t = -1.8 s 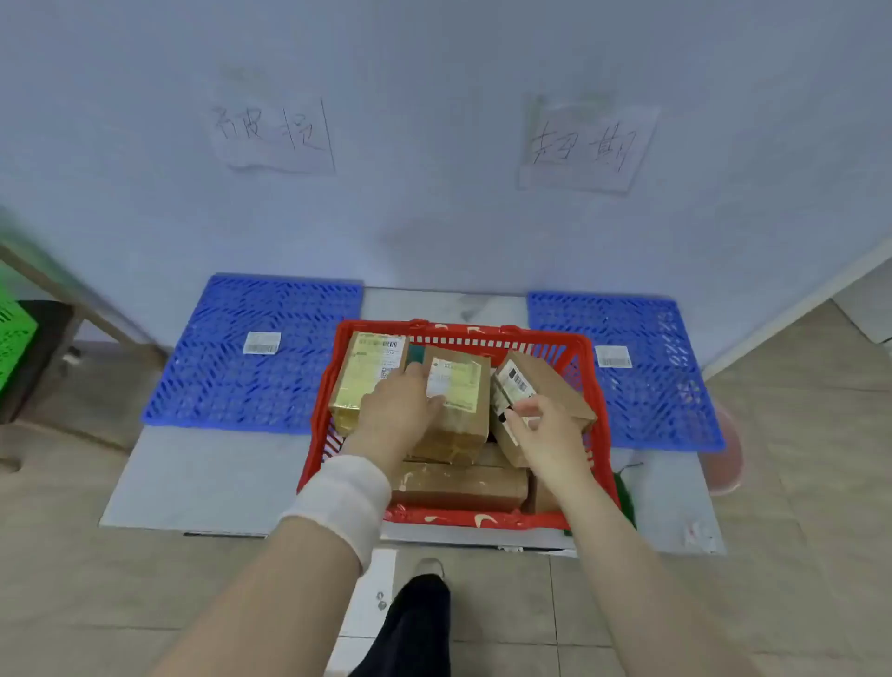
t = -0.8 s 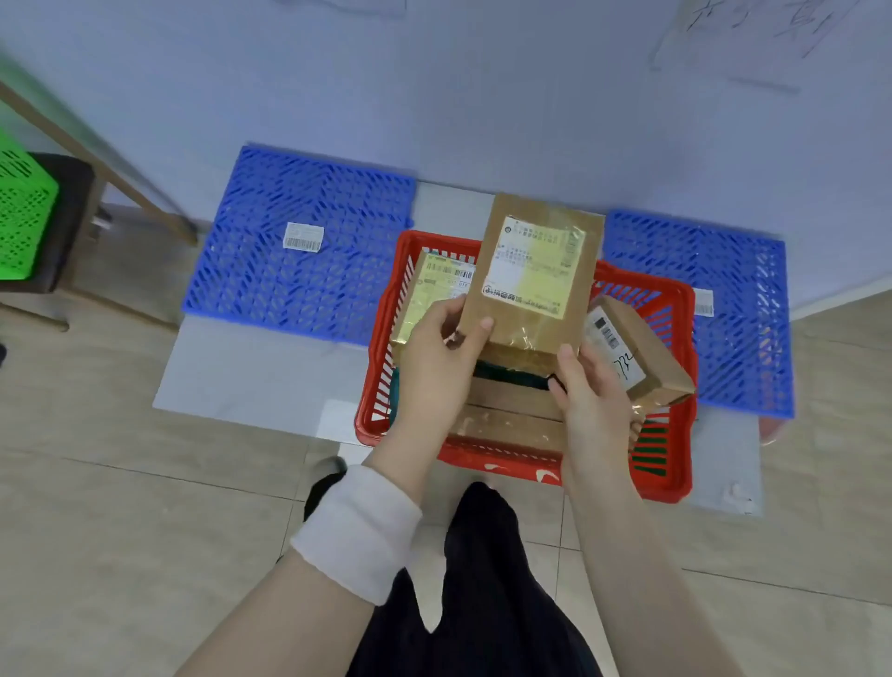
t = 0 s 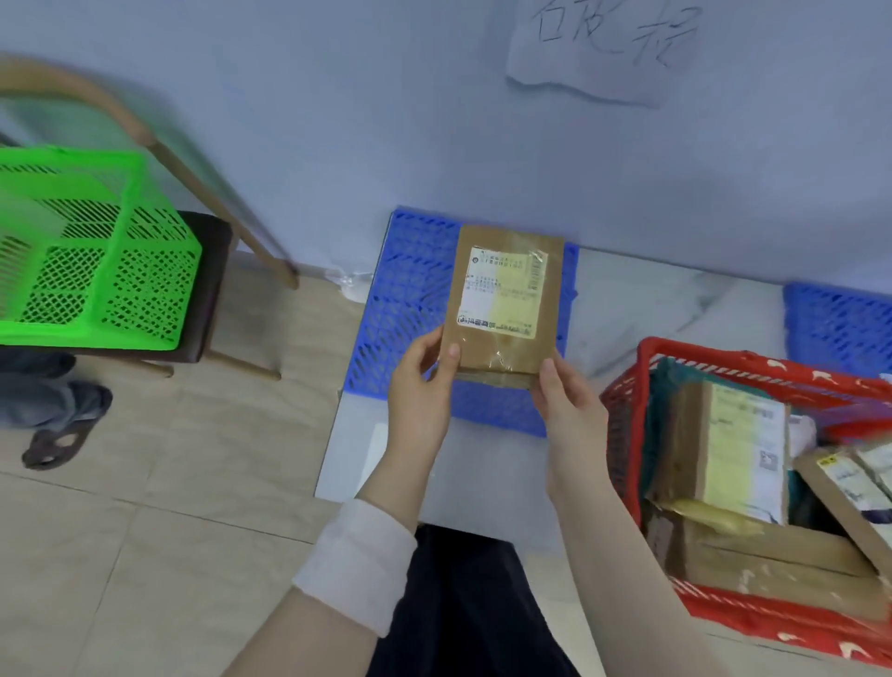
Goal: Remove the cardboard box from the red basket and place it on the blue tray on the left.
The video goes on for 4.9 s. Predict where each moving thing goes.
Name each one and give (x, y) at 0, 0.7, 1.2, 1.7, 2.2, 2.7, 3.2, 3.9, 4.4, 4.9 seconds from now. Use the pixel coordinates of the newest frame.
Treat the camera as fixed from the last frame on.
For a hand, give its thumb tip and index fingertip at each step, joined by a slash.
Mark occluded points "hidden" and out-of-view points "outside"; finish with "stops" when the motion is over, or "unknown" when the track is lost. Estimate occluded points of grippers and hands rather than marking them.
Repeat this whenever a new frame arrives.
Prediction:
brown cardboard box with yellow label: (503, 303) (416, 226) stops
small cardboard box with yellow QR label: (728, 455) (728, 455) (728, 455) (728, 455) (728, 455) (734, 452) (775, 417) (521, 254) (474, 257) (471, 230)
left hand: (457, 341)/(454, 325) (387, 243)/(386, 240) (387, 236)/(375, 226) (466, 291)/(465, 269) (714, 447)/(702, 409) (730, 460)/(686, 428) (752, 446)/(723, 414) (491, 270)/(484, 258) (452, 273)/(446, 271) (451, 245)/(441, 261)
right hand: (541, 364)/(542, 350) (435, 251)/(437, 251) (427, 238)/(438, 242) (506, 302)/(523, 283) (758, 479)/(769, 447) (781, 501)/(783, 476) (824, 474)/(801, 445) (536, 289)/(540, 280) (487, 278)/(490, 272) (485, 252)/(489, 249)

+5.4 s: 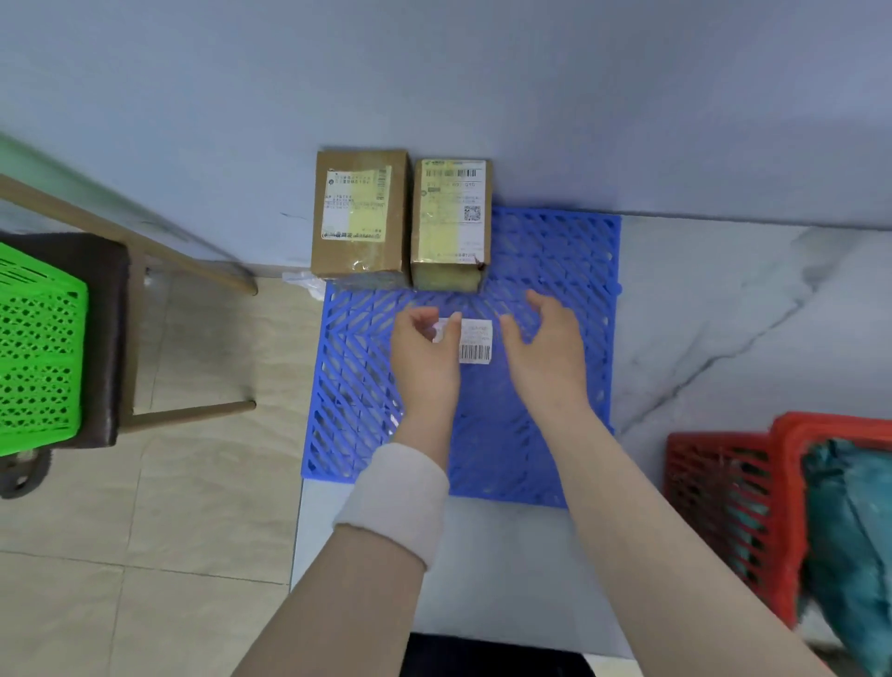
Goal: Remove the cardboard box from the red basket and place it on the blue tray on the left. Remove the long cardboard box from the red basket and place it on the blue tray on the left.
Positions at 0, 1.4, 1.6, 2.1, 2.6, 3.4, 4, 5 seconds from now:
cardboard box marked 8732: hidden outside outside outside outside (581, 291) (540, 233) (539, 239)
left hand: (453, 316)/(438, 314) outside outside outside outside (554, 339)/(531, 326) (509, 272)/(487, 282) outside
right hand: (504, 315)/(527, 287) outside outside outside outside (651, 345)/(639, 338) (582, 275)/(600, 259) outside

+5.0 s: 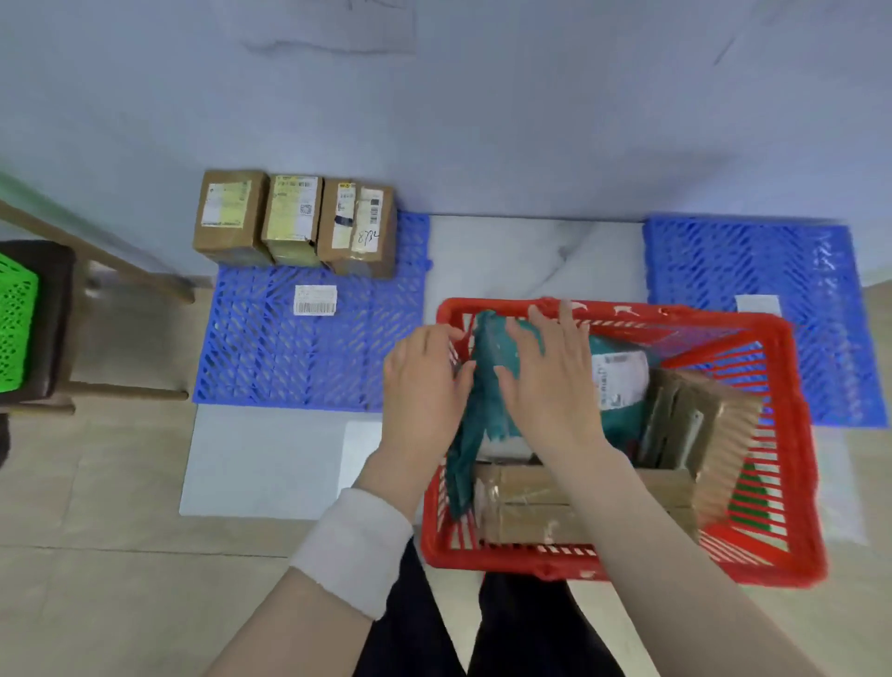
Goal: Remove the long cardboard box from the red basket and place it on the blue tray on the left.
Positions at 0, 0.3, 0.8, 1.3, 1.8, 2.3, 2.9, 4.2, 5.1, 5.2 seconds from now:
long cardboard box: (574, 505) (574, 505) (574, 505) (605, 506) (631, 509) (404, 485) (286, 406) (188, 333) (181, 293) (158, 302)
left hand: (468, 358)/(456, 331) (588, 448)/(573, 411) (565, 480)/(537, 454) (508, 480)/(481, 479) (502, 483)/(470, 475) (262, 474)/(244, 454) (166, 414)/(161, 389) (108, 295)/(139, 333) (142, 309)/(197, 320) (135, 310)/(192, 320)
right hand: (501, 361)/(512, 313) (656, 471)/(671, 423) (718, 513)/(729, 479) (693, 486)/(684, 479) (729, 486)/(729, 479) (509, 519)/(566, 409) (396, 361)/(434, 331) (243, 344)/(300, 307) (206, 337)/(211, 342) (199, 345)/(194, 352)

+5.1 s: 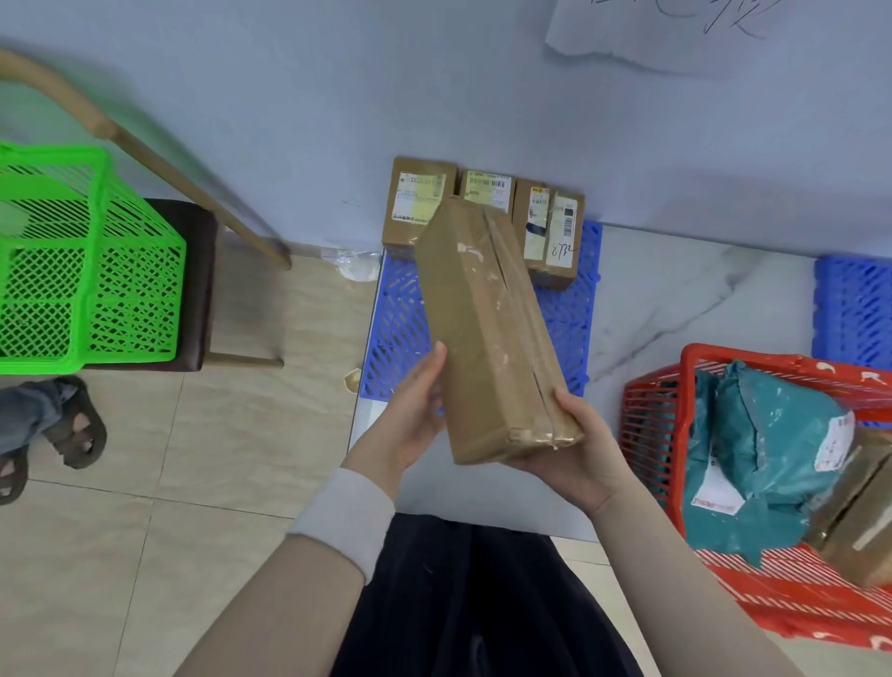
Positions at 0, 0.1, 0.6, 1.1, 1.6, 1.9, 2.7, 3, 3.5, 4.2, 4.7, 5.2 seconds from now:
long cardboard box: (493, 331) (483, 342) (491, 349) (506, 358) (483, 398) (506, 363) (495, 353) (485, 345) stops
worn cardboard box with torn taped seam: (857, 514) (857, 514) (857, 514) (857, 514) (857, 514) (857, 514) (857, 514) (857, 514) (857, 514) (857, 514) (857, 514) (872, 494)
left hand: (447, 342)/(463, 346) (451, 345)/(488, 356) (505, 382)/(428, 329) (463, 393)/(454, 373) (431, 407)/(450, 362) (397, 316)/(356, 277) (494, 390)/(466, 361) (480, 382)/(463, 354) (482, 378)/(467, 351) (667, 450)/(650, 410) outside (890, 521)/(853, 498)
right hand: (543, 389)/(504, 379) (541, 398)/(495, 391) (500, 382)/(534, 345) (509, 386)/(515, 361) (573, 362)/(579, 313) (580, 387)/(591, 370) (494, 407)/(511, 394) (480, 401)/(504, 387) (483, 396)/(504, 380) (708, 481)/(716, 441) outside outside

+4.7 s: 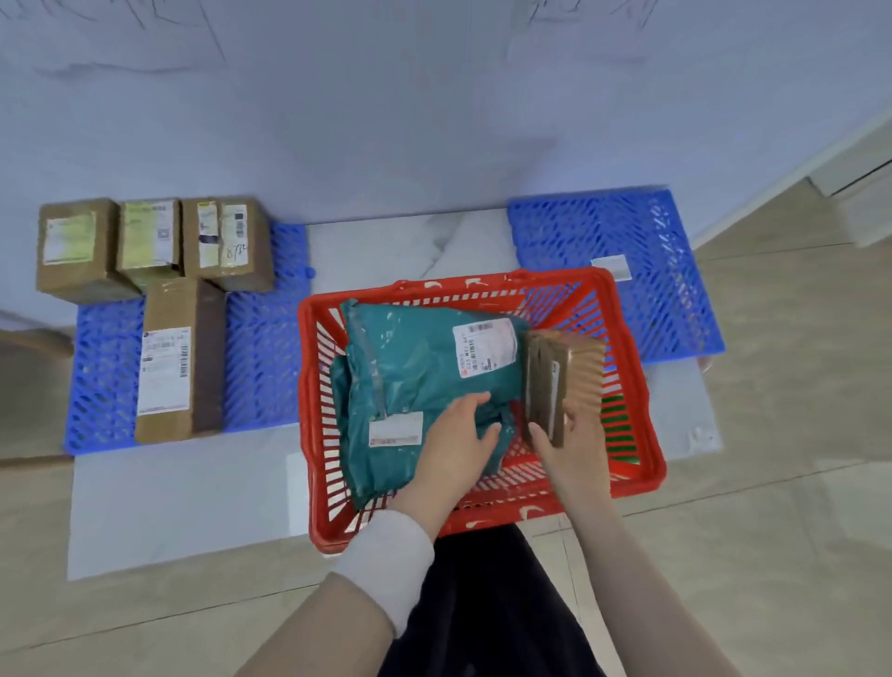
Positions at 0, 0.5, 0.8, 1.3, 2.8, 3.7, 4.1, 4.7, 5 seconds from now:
worn cardboard box with torn taped seam: (563, 382) (562, 385) (559, 379) (555, 373) (223, 408) (73, 359) (105, 351) (93, 350) (93, 350)
left hand: (497, 420)/(487, 389) (542, 401)/(526, 393) (532, 390)/(518, 382) (517, 394)/(505, 386) (148, 424)/(164, 423) (23, 369)/(37, 366) (72, 376)/(69, 367) (62, 380)/(56, 358) (211, 412)/(205, 382)
right hand: (530, 424)/(560, 400) (565, 416)/(604, 384) (546, 413)/(601, 387) (543, 394)/(597, 381) (236, 431)/(292, 387) (76, 383)/(104, 375) (112, 373)/(145, 356) (90, 403)/(127, 370) (239, 430)/(266, 389)

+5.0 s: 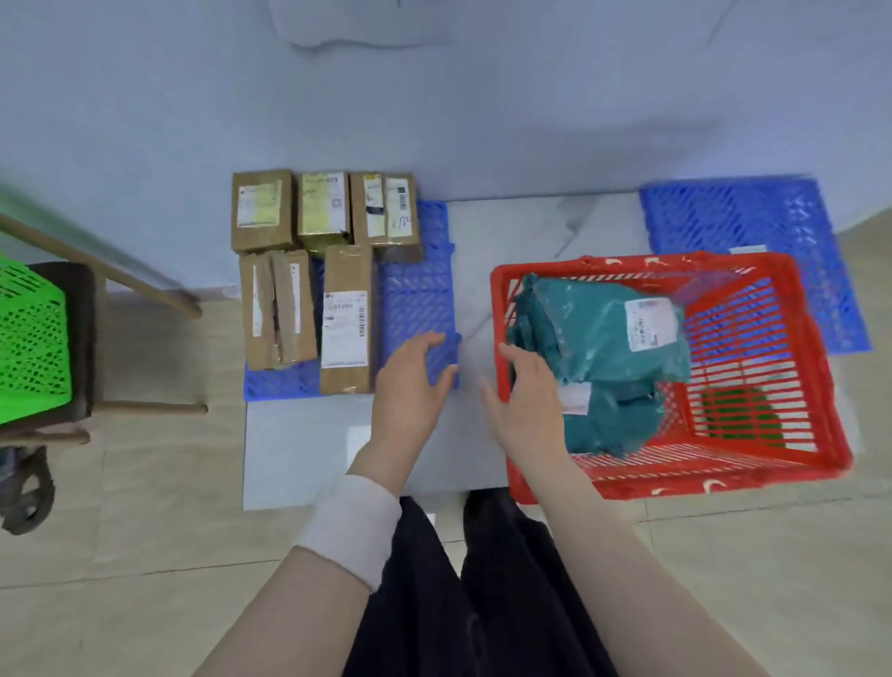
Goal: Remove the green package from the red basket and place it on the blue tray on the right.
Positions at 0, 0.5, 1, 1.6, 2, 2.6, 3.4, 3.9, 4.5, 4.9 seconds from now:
long green plastic package with white label: (608, 329) (608, 329) (613, 329) (586, 334) (662, 343) outside (802, 303) (798, 300) (855, 299) (855, 299)
left hand: (450, 364)/(438, 337) (590, 372)/(558, 335) (585, 361)/(541, 359) (611, 347)/(588, 357) (682, 357)/(644, 360) outside (784, 323)/(779, 325) (798, 330)/(775, 341) (875, 318)/(857, 304) (708, 362)/(676, 351)
right hand: (484, 381)/(501, 346) (626, 403)/(648, 384) (701, 371)/(706, 368) (659, 350)/(667, 347) (768, 366)/(782, 348) outside (869, 297)/(873, 293) (879, 302)/outside outside (767, 366)/(766, 341)

